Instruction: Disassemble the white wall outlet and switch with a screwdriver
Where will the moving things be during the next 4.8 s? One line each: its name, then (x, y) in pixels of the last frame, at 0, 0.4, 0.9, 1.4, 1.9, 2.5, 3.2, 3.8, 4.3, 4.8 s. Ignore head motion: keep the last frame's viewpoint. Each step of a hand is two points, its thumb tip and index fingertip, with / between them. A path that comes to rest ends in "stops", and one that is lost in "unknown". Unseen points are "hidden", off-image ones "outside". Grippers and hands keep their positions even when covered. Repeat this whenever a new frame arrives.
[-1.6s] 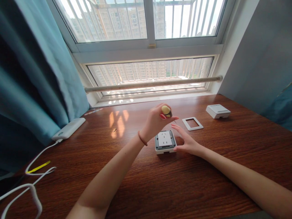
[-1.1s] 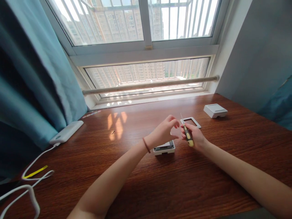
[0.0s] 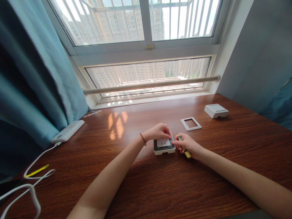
yellow-handled screwdriver: (182, 144) (182, 144) (182, 143) (182, 143) (182, 144) (181, 144) (181, 143) (181, 141) (182, 138) (183, 137)
white and grey socket module: (164, 143) (164, 143) (164, 143) (164, 143) (164, 143) (164, 143) (163, 144) (165, 142) (165, 137) (165, 136)
left hand: (172, 138)/(170, 139) (172, 137)/(171, 139) (171, 138)/(170, 137) (172, 136)/(169, 135) (173, 136)/(171, 136) (172, 139)/(173, 138) (173, 140)/(173, 139) (173, 137)/(174, 136) (171, 124)/(172, 124) (121, 127)/(122, 126)
right hand: (171, 142)/(177, 139) (171, 141)/(177, 139) (171, 141)/(177, 140) (171, 141)/(177, 140) (172, 141)/(176, 140) (172, 141)/(176, 140) (171, 142)/(176, 141) (172, 141)/(176, 140) (173, 137)/(177, 137) (175, 135)/(179, 135)

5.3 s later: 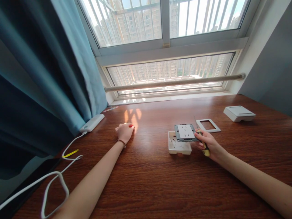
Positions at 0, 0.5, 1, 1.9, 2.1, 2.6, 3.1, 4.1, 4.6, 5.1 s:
yellow-handled screwdriver: (201, 137) (201, 136) (200, 139) (205, 135) (205, 135) (203, 138) (200, 141) (200, 141) (197, 147) (199, 144)
white and grey socket module: (186, 132) (186, 133) (183, 135) (191, 126) (191, 126) (188, 130) (184, 136) stops
white outlet back box: (179, 144) (179, 144) (179, 144) (177, 144) (175, 144) (162, 128) (161, 128) (173, 139) (178, 147) (115, 114)
left hand: (133, 126)/(133, 127) (133, 126)/(132, 125) (166, 142)/(161, 130) (173, 155)/(169, 152) (171, 153)/(167, 153) (158, 135)/(157, 139) (156, 133)/(156, 135) (164, 140)/(170, 141) (173, 163)/(167, 135) (122, 117)/(106, 115)
right hand: (194, 133)/(197, 135) (194, 134)/(197, 134) (193, 137)/(195, 137) (198, 129)/(201, 130) (198, 129)/(201, 131) (195, 132)/(199, 133) (190, 136)/(195, 137) (190, 140)/(192, 138) (187, 147)/(186, 142) (191, 140)/(190, 139)

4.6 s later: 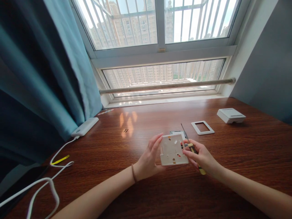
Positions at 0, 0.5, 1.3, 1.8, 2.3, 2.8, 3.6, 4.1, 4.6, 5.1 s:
yellow-handled screwdriver: (192, 149) (194, 146) (194, 145) (194, 145) (194, 145) (196, 143) (216, 124) (212, 127) (196, 130) (196, 132)
white outlet back box: (174, 150) (110, 118) (111, 126) stops
white square cover frame: (203, 128) (203, 128) (203, 128) (203, 128) (203, 128) (203, 128) (202, 127) (200, 125) (194, 137) (193, 138)
left hand: (169, 167)/(163, 138) (117, 121)/(101, 118) (116, 127)/(104, 126) (120, 126)/(110, 122) (129, 129)/(130, 132) (139, 127)/(139, 129) (179, 143)/(178, 127) (180, 148)/(176, 127) (181, 150)/(177, 128) (180, 148)/(179, 131)
right hand: (182, 150)/(181, 145) (186, 142)/(185, 141) (186, 141)/(185, 140) (186, 141)/(185, 140) (187, 141)/(186, 140) (189, 140)/(186, 137) (208, 126)/(212, 125) (203, 127)/(204, 127) (193, 137)/(194, 135) (197, 149)/(194, 137)

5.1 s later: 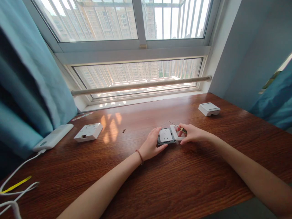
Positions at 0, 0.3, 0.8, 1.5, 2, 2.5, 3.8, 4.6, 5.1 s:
yellow-handled screwdriver: (180, 128) (181, 125) (176, 142) (183, 134) (182, 134) (180, 136) (181, 134) (182, 136) (182, 138)
white and grey socket module: (166, 136) (166, 135) (165, 137) (166, 137) (166, 137) (166, 136) (167, 136) (167, 138) (135, 115)
white square cover frame: (177, 134) (180, 131) (170, 138) (165, 133) (166, 136) (166, 136) (167, 136) (167, 138) (134, 115)
left hand: (166, 145)/(164, 129) (166, 145)/(164, 128) (170, 151)/(165, 128) (163, 142)/(158, 125) (165, 148)/(161, 128) (165, 148)/(162, 130) (159, 131)/(163, 132) (163, 137)/(165, 136) (131, 119)/(130, 116)
right hand: (182, 144)/(178, 133) (178, 136)/(179, 130) (173, 150)/(174, 152) (173, 134)/(177, 133) (173, 135)/(176, 134) (172, 134)/(174, 135) (173, 133)/(175, 133) (173, 133)/(172, 132) (174, 130)/(173, 130)

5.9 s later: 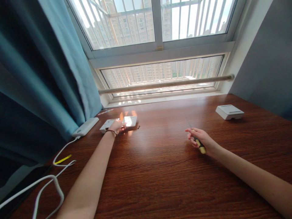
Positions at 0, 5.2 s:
yellow-handled screwdriver: (196, 139) (211, 128)

